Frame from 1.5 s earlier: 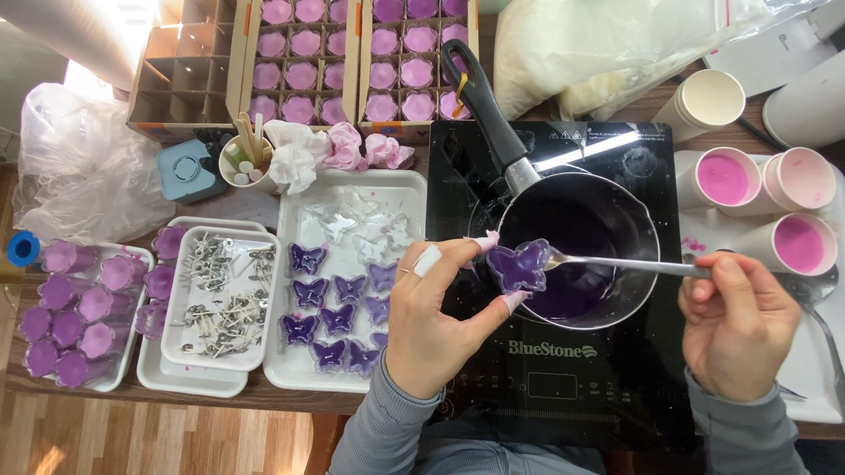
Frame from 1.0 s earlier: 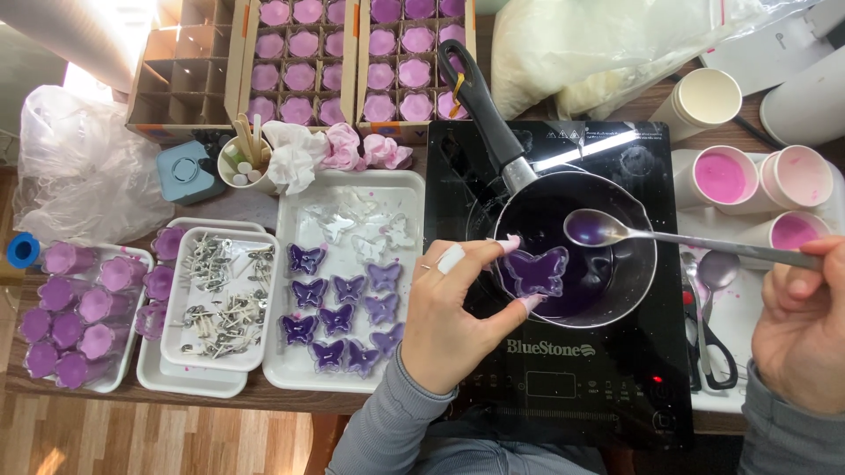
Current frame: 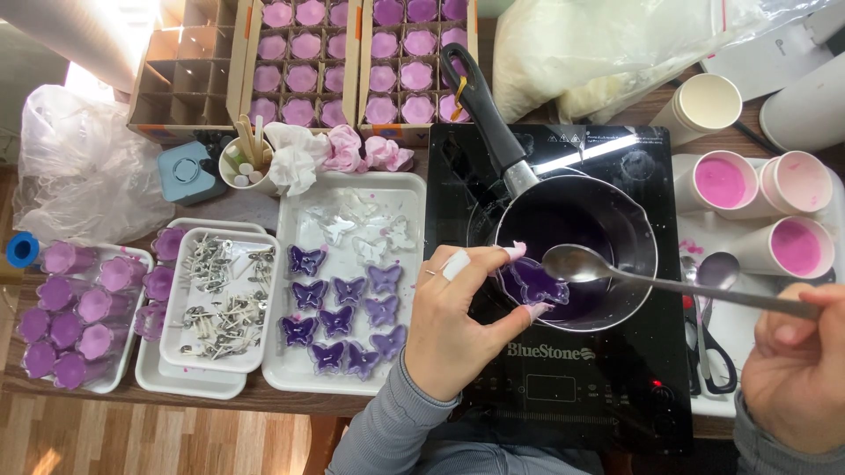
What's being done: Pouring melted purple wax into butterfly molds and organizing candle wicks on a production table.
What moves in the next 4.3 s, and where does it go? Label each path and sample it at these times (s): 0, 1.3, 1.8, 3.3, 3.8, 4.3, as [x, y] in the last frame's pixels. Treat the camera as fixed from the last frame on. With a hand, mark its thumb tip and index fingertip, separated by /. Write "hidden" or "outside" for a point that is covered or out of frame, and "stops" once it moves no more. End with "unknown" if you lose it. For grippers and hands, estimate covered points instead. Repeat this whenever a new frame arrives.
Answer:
clear butterfly mold with purple wax: [533, 284] [521, 274] [538, 274] [525, 267] [522, 272] [534, 270]
long metal spoon: [687, 288] [643, 255] [692, 259] [612, 284] [642, 248] [683, 259]
left hand: [536, 309]/[517, 252] [516, 306]/[497, 245] [534, 302]/[517, 248] [527, 302]/[497, 244] [518, 302]/[499, 247] [532, 294]/[513, 242]
right hand: [834, 304]/[805, 319] [748, 264]/[727, 273] [839, 262]/[805, 280] [679, 270]/[664, 272] [751, 261]/[731, 271] [819, 270]/[785, 284]

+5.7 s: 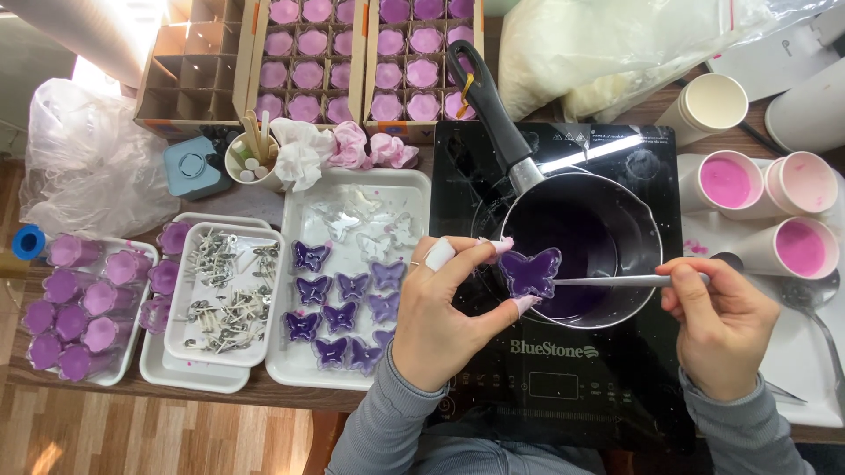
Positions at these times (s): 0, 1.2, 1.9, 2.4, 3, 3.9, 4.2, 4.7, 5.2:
clear butterfly mold with purple wax: [529, 272] [541, 271] [539, 269] [537, 267] [535, 273] [535, 269] [540, 272] [518, 269] [478, 323]
long metal spoon: [614, 281] [689, 259] [701, 266] [621, 271] [647, 242] [678, 281] [695, 266] [664, 258] [612, 254]
left hand: [525, 302]/[505, 247] [541, 297]/[521, 242] [539, 297]/[518, 241] [534, 298]/[512, 241] [532, 302]/[510, 246] [539, 296]/[518, 239] [542, 301]/[520, 244] [516, 301]/[491, 240] [478, 358]/[448, 293]
right hand: [681, 267]/[666, 269] [832, 254]/[799, 271] outside/[828, 306] [697, 265]/[683, 270] [757, 254]/[738, 262] [831, 293]/[798, 304] outside/[817, 287] [757, 274]/[741, 279] [706, 295]/[715, 287]

